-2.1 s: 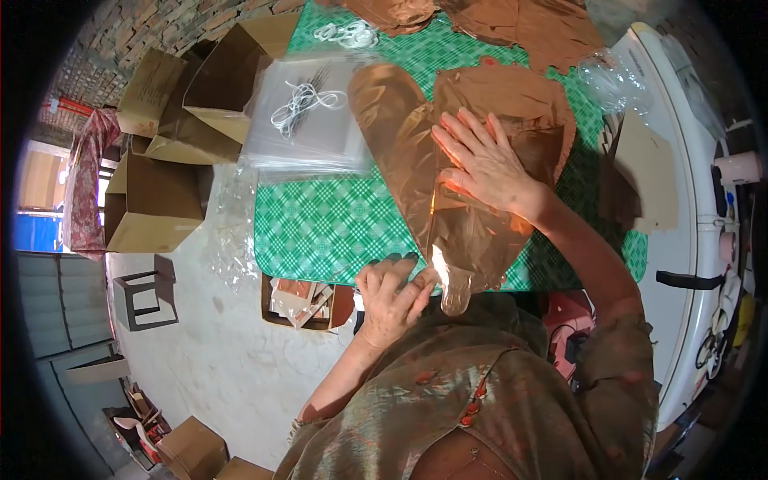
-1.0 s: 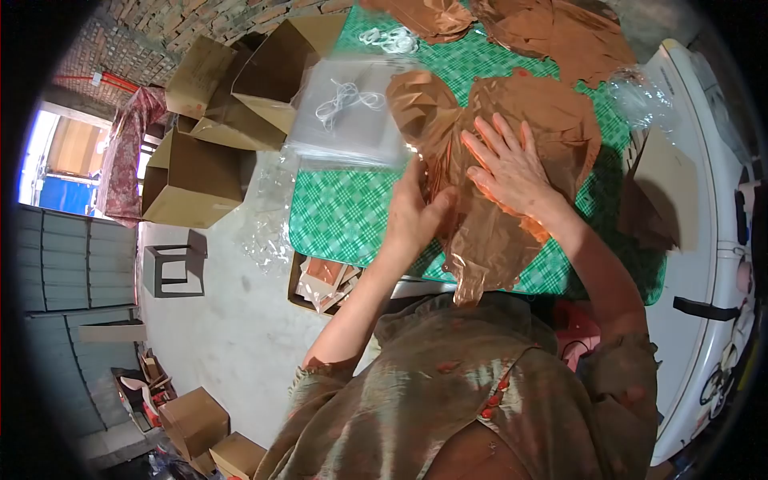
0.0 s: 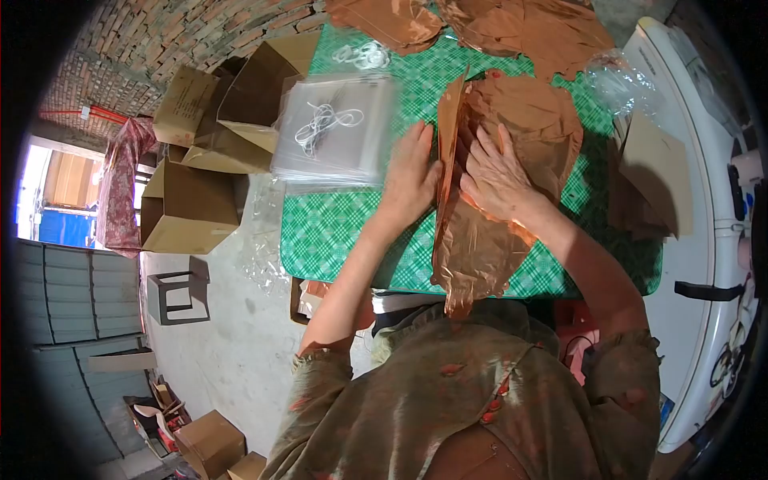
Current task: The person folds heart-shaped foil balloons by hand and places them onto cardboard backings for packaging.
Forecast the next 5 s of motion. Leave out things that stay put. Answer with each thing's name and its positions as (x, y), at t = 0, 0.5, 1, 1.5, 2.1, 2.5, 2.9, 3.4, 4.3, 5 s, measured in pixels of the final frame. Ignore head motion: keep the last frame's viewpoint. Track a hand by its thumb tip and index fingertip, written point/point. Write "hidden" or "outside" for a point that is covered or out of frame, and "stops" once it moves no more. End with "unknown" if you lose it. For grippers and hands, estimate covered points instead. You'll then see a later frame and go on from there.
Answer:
left hand: (437, 160)/(429, 124) (451, 168)/(444, 131) (454, 168)/(448, 128) (453, 171)/(448, 132) (457, 172)/(448, 132) (461, 174)/(448, 130) (462, 208)/(465, 166) (479, 202)/(480, 147) (503, 166)/(502, 133) (502, 166)/(504, 134)
right hand: (464, 176)/(473, 155) (460, 174)/(455, 133) (462, 174)/(458, 135) (477, 160)/(473, 125) (472, 159)/(477, 123) (457, 143)/(446, 113) (460, 144)/(444, 115) (456, 153)/(444, 115) (527, 105)/(529, 72) (560, 97)/(562, 112)

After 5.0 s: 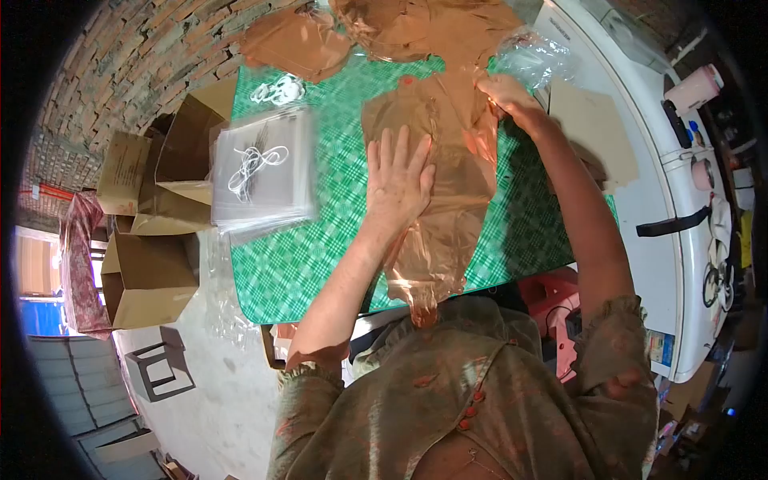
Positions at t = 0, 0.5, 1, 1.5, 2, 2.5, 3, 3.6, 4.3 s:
copper heart-shaped foil balloon: (432, 182) (421, 186) (420, 188) (416, 187) (413, 189) (414, 188) (416, 190) (412, 185) (411, 182)
left hand: (430, 167)/(425, 136) (427, 171)/(416, 153) (424, 174)/(415, 150) (428, 182)/(419, 141) (430, 179)/(419, 150) (419, 169)/(413, 148) (407, 149)/(382, 128) (442, 175)/(428, 137) (439, 176)/(425, 139)
right hand: (475, 86)/(480, 99) (436, 87)/(432, 88) (460, 158)/(452, 128) (448, 173)/(444, 138) (438, 182)/(439, 142) (436, 185)/(435, 146) (434, 186)/(432, 151) (439, 183)/(435, 147) (439, 138)/(433, 110)

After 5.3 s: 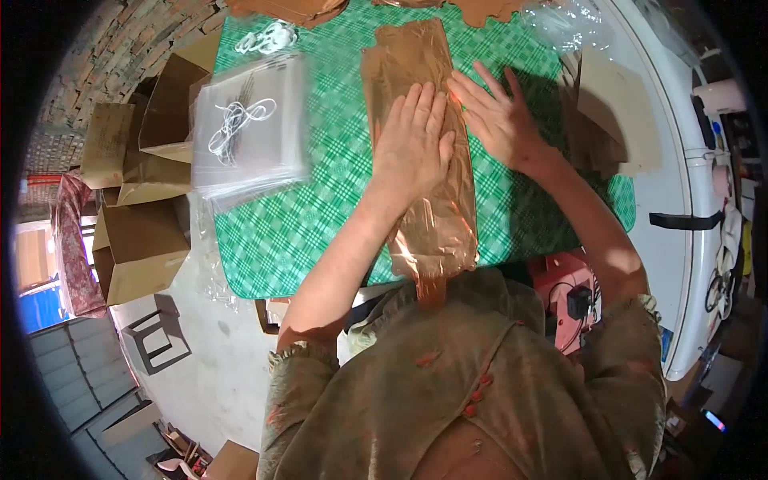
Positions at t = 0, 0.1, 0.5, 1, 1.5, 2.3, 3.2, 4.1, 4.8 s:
right hand: (467, 115)/(456, 84) (475, 146)/(461, 113) (477, 278)/(464, 241) (426, 132)/(409, 108) (398, 65)/(383, 38) (397, 34)/(384, 10) (470, 165)/(470, 173) (440, 55)/(453, 71) (456, 132)/(464, 144)

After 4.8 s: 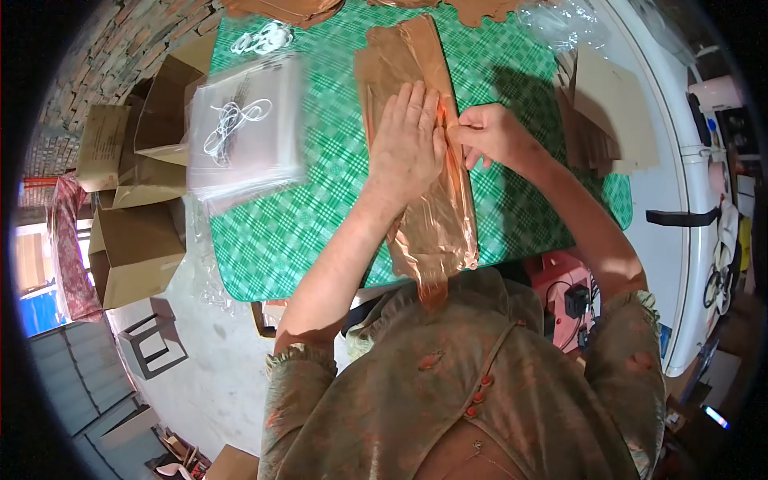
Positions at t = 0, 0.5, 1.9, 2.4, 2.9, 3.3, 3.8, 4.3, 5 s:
copper heart-shaped foil balloon: (421, 146) (420, 147) (420, 146) (422, 146) (424, 163) (426, 168) (425, 165) (416, 97) (408, 86)
left hand: (441, 130)/(431, 92) (440, 131)/(431, 93) (436, 122)/(425, 79) (387, 125)/(405, 83) (382, 196)/(396, 150) (383, 198)/(409, 158) (384, 196)/(415, 159) (373, 116)/(377, 131) (365, 131)/(344, 108)
right hand: (453, 131)/(460, 143) (467, 178)/(472, 158) (466, 166)/(450, 141) (467, 164)/(448, 141) (476, 181)/(455, 157) (472, 185)/(456, 163) (474, 181)/(456, 164) (450, 117)/(444, 124) (436, 105)/(443, 115)

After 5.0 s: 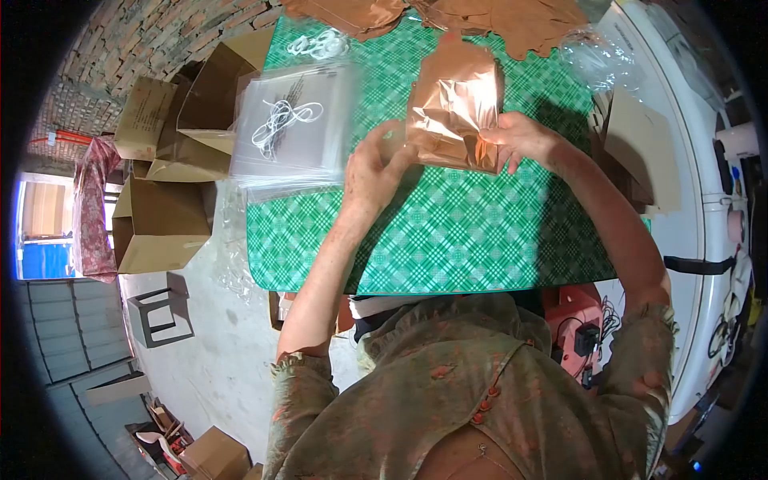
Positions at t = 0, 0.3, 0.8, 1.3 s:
left hand: (409, 148)/(392, 124) (406, 150)/(397, 141) (406, 149)/(398, 153) (409, 167)/(401, 171)

